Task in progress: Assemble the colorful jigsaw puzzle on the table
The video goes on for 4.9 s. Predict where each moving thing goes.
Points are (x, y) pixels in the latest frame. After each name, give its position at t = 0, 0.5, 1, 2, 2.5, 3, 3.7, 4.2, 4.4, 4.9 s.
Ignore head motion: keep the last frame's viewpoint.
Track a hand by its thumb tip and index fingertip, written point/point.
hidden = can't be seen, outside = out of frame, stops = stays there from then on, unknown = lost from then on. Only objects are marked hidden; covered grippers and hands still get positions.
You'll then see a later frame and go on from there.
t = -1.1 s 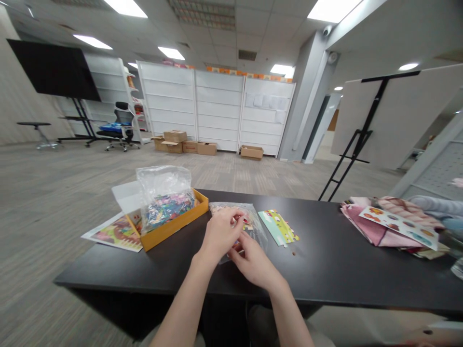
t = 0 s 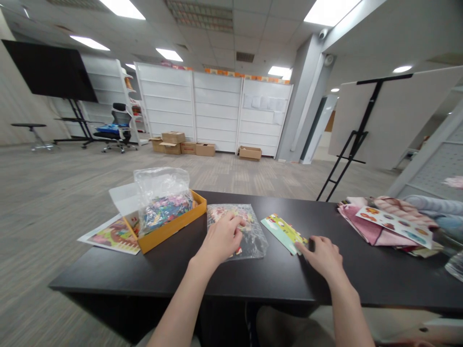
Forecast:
yellow-green puzzle section: (294, 235) (297, 232) (296, 237) (248, 239) (248, 239) (248, 239) hidden hidden hidden hidden
mint green puzzle edge section: (290, 246) (290, 246) (290, 246) (290, 246) (291, 250) (285, 247) (243, 246) (243, 246) (243, 246) hidden
green and yellow puzzle section: (281, 232) (281, 232) (281, 232) (281, 232) (281, 232) hidden hidden (286, 237) (281, 237) (245, 244)
left hand: (236, 229)/(244, 227) (237, 229)/(246, 228) (237, 227)/(245, 225) (239, 221)/(244, 220) (241, 221)/(246, 220) (241, 220)/(246, 219) (239, 220)/(244, 219) (239, 218)/(243, 216) (241, 218)/(245, 217) (241, 220)/(246, 219)
right hand: (298, 242)/(309, 239) (298, 240)/(307, 236) (299, 239)/(299, 234) (290, 243)/(296, 243) (292, 248)/(299, 247) (286, 244)/(285, 238) (273, 238)/(269, 237) (293, 242)/(294, 238) (285, 242)/(285, 237) (244, 252)/(243, 249)

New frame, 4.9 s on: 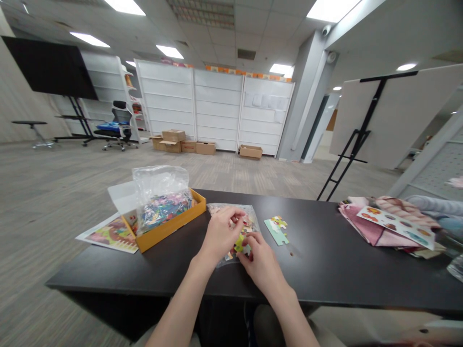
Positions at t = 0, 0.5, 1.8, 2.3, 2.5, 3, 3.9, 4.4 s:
green and yellow puzzle section: (244, 245) (246, 235) hidden hidden hidden hidden hidden hidden
mint green puzzle piece: (280, 237) (280, 237) (264, 249) (250, 235) (251, 237) (251, 237) hidden hidden
pale green puzzle corner piece: (269, 224) (269, 224) (269, 224) (269, 224) (269, 224) (267, 227) (249, 245) hidden
right hand: (243, 252)/(242, 248) (251, 244)/(244, 244) (271, 256)/(269, 251) (261, 236)/(258, 235) (276, 231)/(274, 228) (268, 231)/(272, 232) (257, 258)/(256, 257) (235, 250)/(227, 246)

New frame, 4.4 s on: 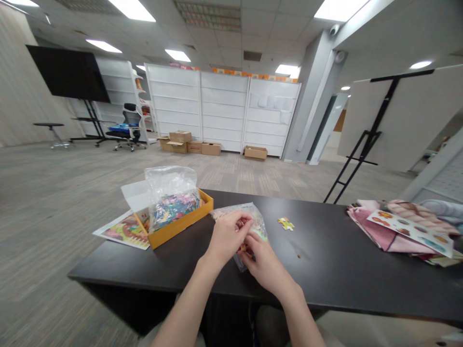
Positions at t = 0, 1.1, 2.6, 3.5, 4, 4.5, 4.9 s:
clear bag of pastel puzzle pieces: (245, 229) (252, 234) (246, 225) (257, 227) (247, 214) (279, 213) (326, 214)
yellow puzzle piece: (287, 224) (283, 242) hidden hidden hidden hidden hidden
left hand: (249, 222)/(251, 223) (261, 220)/(262, 220) (247, 237)/(251, 240) (245, 232)/(234, 200) (239, 216)/(241, 205) (283, 244)/(272, 211) (287, 238)/(282, 214)
right hand: (243, 250)/(235, 246) (289, 246)/(288, 242) (285, 237)/(285, 235) (287, 213)/(288, 215) (270, 209)/(278, 197) (279, 217)/(277, 213) (344, 212)/(331, 209)

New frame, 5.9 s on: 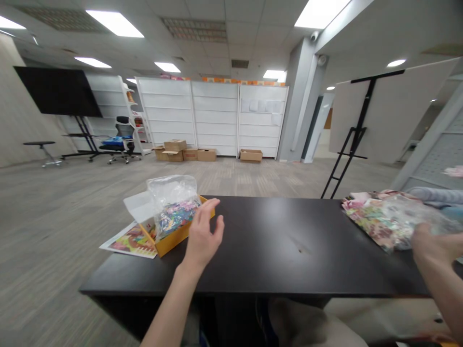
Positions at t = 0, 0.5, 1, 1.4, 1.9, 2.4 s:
clear bag of dark blue puzzle pieces: (174, 206) (176, 203) (180, 197) (173, 182) (250, 220) (254, 209)
left hand: (219, 217)/(218, 202) (177, 209)/(149, 200) (184, 213)/(161, 192) (182, 200)/(138, 180) (233, 217)/(220, 203) (229, 216)/(231, 212)
right hand: (419, 220)/outside (283, 205)/(281, 196) (278, 213)/(275, 207) (277, 211)/(275, 207) (264, 227)/(262, 223) (265, 216)/(269, 219)

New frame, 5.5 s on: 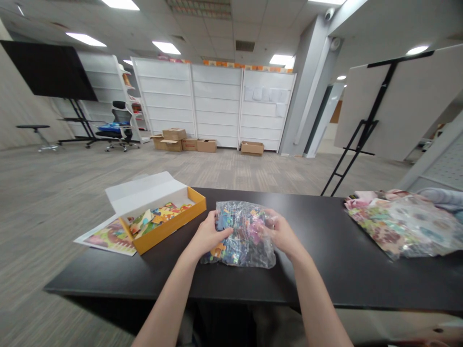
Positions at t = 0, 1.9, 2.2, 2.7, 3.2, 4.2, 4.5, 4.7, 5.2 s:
clear bag of dark blue puzzle pieces: (240, 234) (231, 241) (231, 240) (233, 238) (235, 239) (216, 235) (215, 236) (217, 238) (221, 239)
left hand: (232, 229)/(224, 215) (219, 220)/(219, 215) (221, 219)/(219, 213) (223, 216)/(219, 210) (226, 218)/(223, 212) (204, 216)/(196, 206) (203, 216)/(195, 206) (207, 217)/(197, 208) (213, 219)/(204, 209)
right hand: (255, 225)/(254, 215) (229, 232)/(230, 220) (228, 233)/(231, 220) (224, 230)/(225, 216) (229, 224)/(231, 225) (271, 225)/(272, 216) (272, 231)/(268, 223) (272, 228)/(269, 221) (234, 236)/(237, 232)

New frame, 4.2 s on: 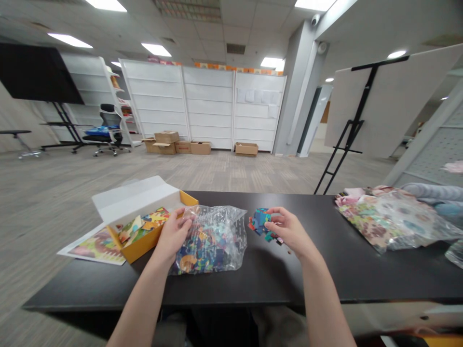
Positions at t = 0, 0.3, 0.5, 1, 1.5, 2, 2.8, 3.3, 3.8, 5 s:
clear bag of dark blue puzzle pieces: (211, 239) (209, 240) (211, 241) (216, 243) (219, 241) (217, 240) (218, 242) (220, 242) (224, 236) (231, 241)
left hand: (197, 220)/(189, 210) (196, 220)/(188, 210) (200, 220)/(190, 212) (207, 223)/(198, 213) (208, 221)/(199, 211) (205, 222)/(195, 213) (205, 222)/(197, 213) (205, 220)/(198, 212) (210, 214)/(202, 206) (227, 239)/(222, 226)
right hand: (264, 225)/(266, 217) (266, 231)/(262, 223) (266, 229)/(263, 222) (229, 239)/(232, 234) (226, 241)/(230, 238) (274, 224)/(278, 220) (263, 231)/(262, 221) (263, 219)/(264, 218) (230, 239)/(230, 225) (234, 222)/(234, 218)

